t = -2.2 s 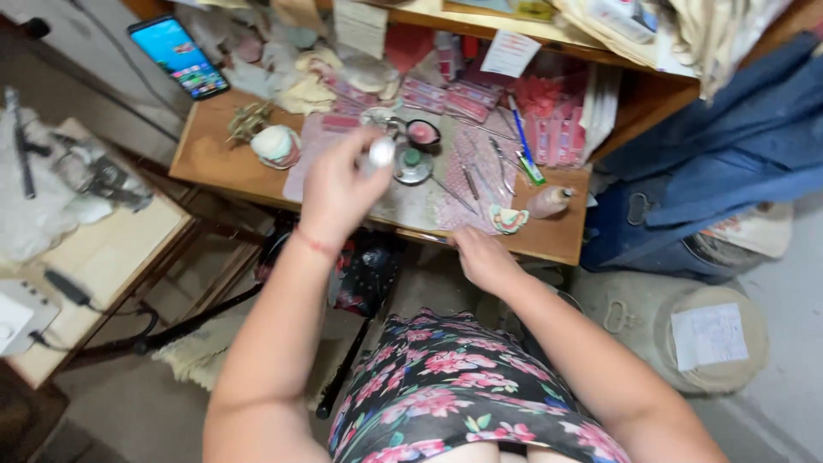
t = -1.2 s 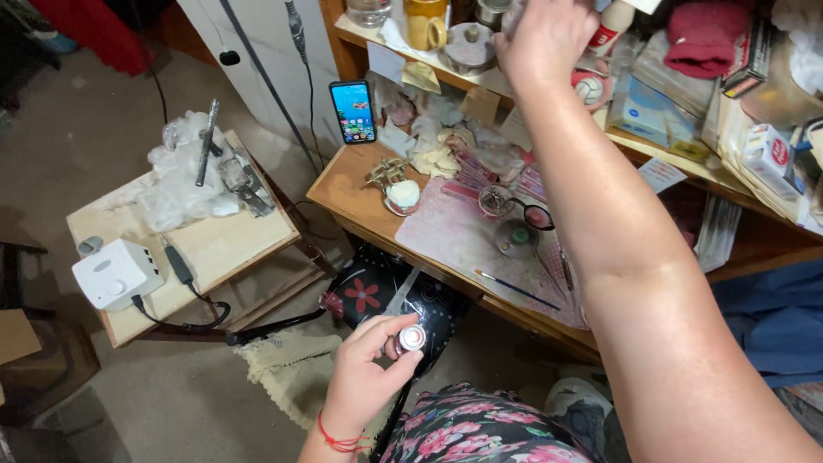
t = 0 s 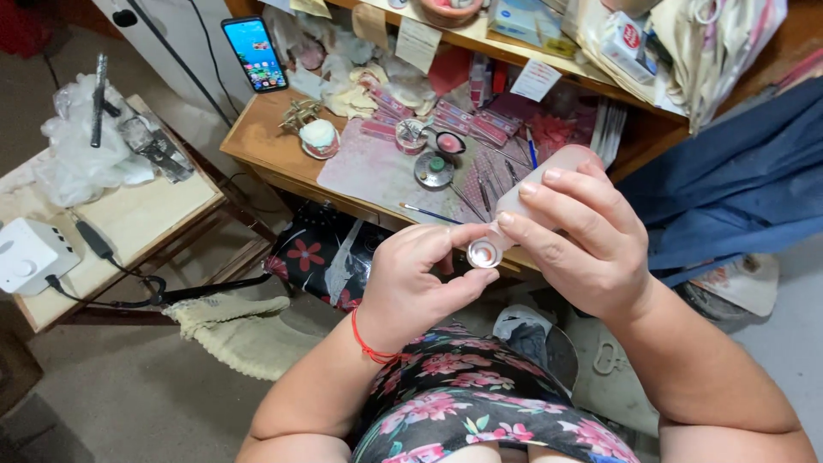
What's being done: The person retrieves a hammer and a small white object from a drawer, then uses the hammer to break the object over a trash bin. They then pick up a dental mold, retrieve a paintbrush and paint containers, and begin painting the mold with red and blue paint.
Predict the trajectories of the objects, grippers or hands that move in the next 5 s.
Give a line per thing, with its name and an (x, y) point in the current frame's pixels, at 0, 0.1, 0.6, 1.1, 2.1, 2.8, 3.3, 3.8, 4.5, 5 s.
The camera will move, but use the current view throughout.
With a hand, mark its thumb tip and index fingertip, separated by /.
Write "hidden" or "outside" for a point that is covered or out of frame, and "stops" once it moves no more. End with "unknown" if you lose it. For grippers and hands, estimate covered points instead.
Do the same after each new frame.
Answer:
small white cup: (484, 253) (492, 256) (518, 270) (516, 272) (378, 238) (261, 257) (292, 265) (418, 268) outside outside
translucent bottle of pink powder: (545, 188) (555, 190) (582, 205) (579, 206) (420, 60) hidden hidden hidden hidden hidden
thin blue paintbrush: (433, 215) (433, 215) (433, 215) (433, 215) (433, 215) (433, 215) (408, 212) (455, 272) outside outside
left hand: (494, 268)/(488, 231) (502, 273)/(497, 236) (527, 290)/(522, 252) (526, 290)/(523, 253) (389, 253)/(376, 219) (274, 266)/(253, 238) (300, 273)/(286, 242) (422, 283)/(424, 255) outside outside
right hand: (510, 235)/(505, 218) (522, 235)/(515, 223) (554, 246)/(541, 240) (544, 248)/(538, 242) (420, 76)/(436, 35) unknown

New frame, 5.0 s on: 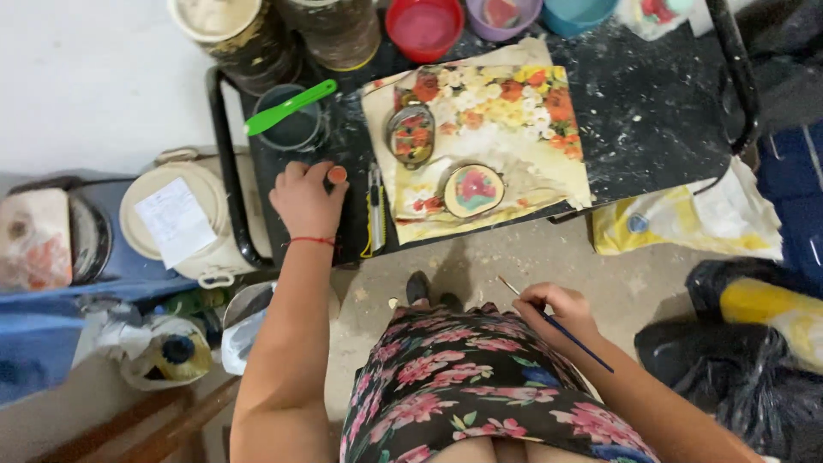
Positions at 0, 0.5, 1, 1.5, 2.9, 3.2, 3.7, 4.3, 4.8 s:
thin blue paintbrush: (559, 327) (564, 175) (597, 101) (600, 147) hidden hidden hidden hidden hidden
dental mold in metal flask: (473, 190) (473, 190) (475, 191) (460, 249) outside outside outside outside outside
yellow utility knife: (374, 210) (374, 210) (374, 210) (374, 210) (371, 247) (250, 325) (154, 314) outside outside
left hand: (341, 181)/(329, 169) (367, 226)/(353, 184) (480, 228)/(467, 160) (492, 267)/(425, 227) outside outside outside outside outside
right hand: (516, 301)/(521, 298) (555, 172)/(558, 153) (579, 145)/(576, 146) (482, 215)/(471, 226) (350, 237)/(347, 230) (251, 336)/(248, 321) (157, 329)/(160, 310) outside outside

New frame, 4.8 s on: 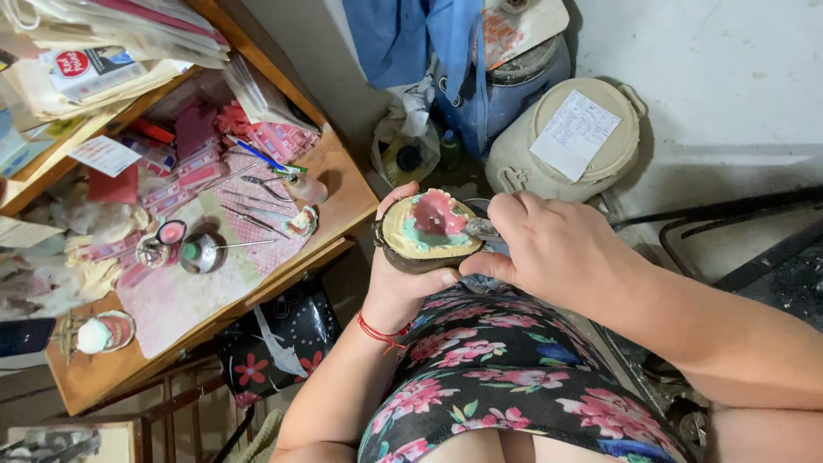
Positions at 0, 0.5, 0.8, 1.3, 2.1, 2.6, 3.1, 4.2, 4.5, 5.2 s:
dental mold in metal flask: (431, 228) (446, 221) (448, 219) (451, 220) (462, 225) (464, 249) (482, 246) (447, 236) (445, 237) (440, 241)
yellow utility knife: (489, 230) (497, 229) (493, 230) (499, 225) (530, 213) (569, 259) (561, 248) (493, 236) (486, 241) (498, 216)
left hand: (452, 281)/(414, 188) (474, 261)/(430, 189) (481, 252)/(434, 186) (477, 262)/(449, 183) (481, 275)/(458, 180) (479, 291)/(434, 204) (399, 249)/(482, 180) (395, 214)/(468, 223) (397, 215)/(438, 199) (377, 224)/(465, 237)
right hand: (460, 266)/(516, 223) (478, 249)/(529, 231) (489, 249)/(522, 237) (473, 262)/(533, 223) (514, 258)/(556, 205) (540, 202)/(538, 197) (516, 199)/(504, 210) (470, 259)/(521, 234) (465, 262)/(511, 244) (490, 228)/(508, 211)

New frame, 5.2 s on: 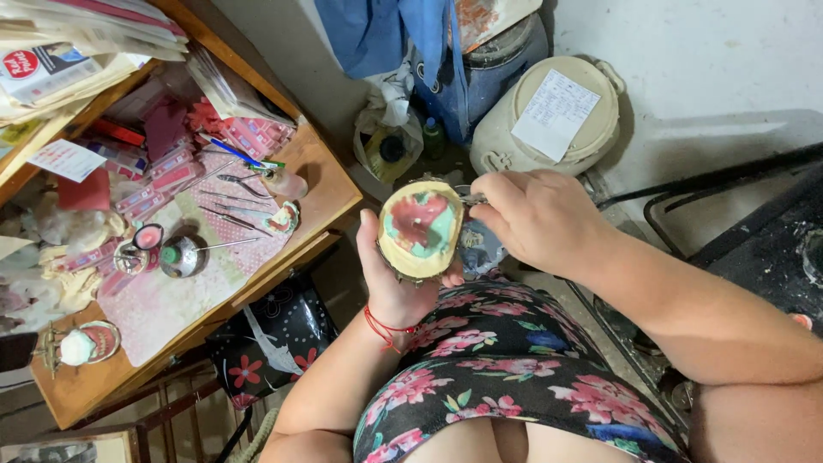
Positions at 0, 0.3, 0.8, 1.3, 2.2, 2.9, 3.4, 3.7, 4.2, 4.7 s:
dental mold in metal flask: (420, 229) (428, 233) (429, 233) (428, 236) (437, 228) (449, 231) (436, 223) (438, 227) (433, 214) (441, 218)
yellow utility knife: (477, 199) (488, 215) (475, 226) (470, 240) (484, 237) (483, 244) (488, 222) (483, 229) (475, 238) (482, 226)
left hand: (355, 215)/(445, 223) (366, 200)/(447, 209) (379, 216)/(426, 204) (391, 231)/(415, 191) (375, 195)/(452, 207) (404, 192)/(470, 237) (388, 211)/(425, 187) (402, 232)/(413, 182) (398, 214)/(412, 173) (386, 194)/(447, 195)
right hand: (470, 213)/(488, 194) (457, 280)/(514, 219) (446, 263)/(499, 226) (450, 261)/(489, 235) (446, 293)/(506, 232) (457, 275)/(506, 229) (455, 279)/(509, 223) (455, 299)/(493, 218) (455, 267)/(493, 230) (452, 266)/(505, 226)

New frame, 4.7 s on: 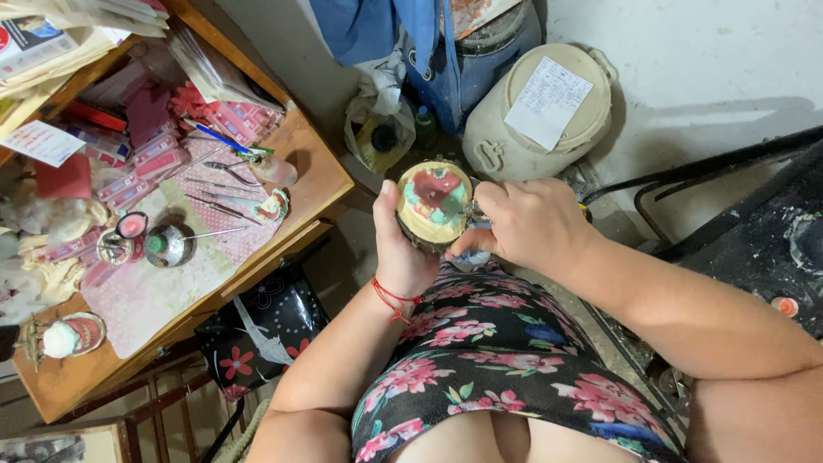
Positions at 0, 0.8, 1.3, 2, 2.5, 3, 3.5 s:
dental mold in metal flask: (435, 203) (436, 201) (432, 197) (447, 208) (438, 192) (440, 195) (468, 232)
yellow utility knife: (476, 212) (476, 211) (492, 201) (498, 226) (572, 190) (548, 232) (543, 212)
left hand: (378, 179)/(440, 181) (389, 161)/(452, 185) (401, 177)/(428, 161) (415, 191)/(432, 173) (450, 236)/(406, 150) (470, 259)/(401, 140) (371, 206)/(479, 176)
right hand: (446, 253)/(499, 212) (446, 246)/(499, 201) (476, 238)/(501, 193) (465, 256)/(519, 208) (496, 233)/(534, 191) (515, 204)/(527, 229) (490, 209)/(486, 210)

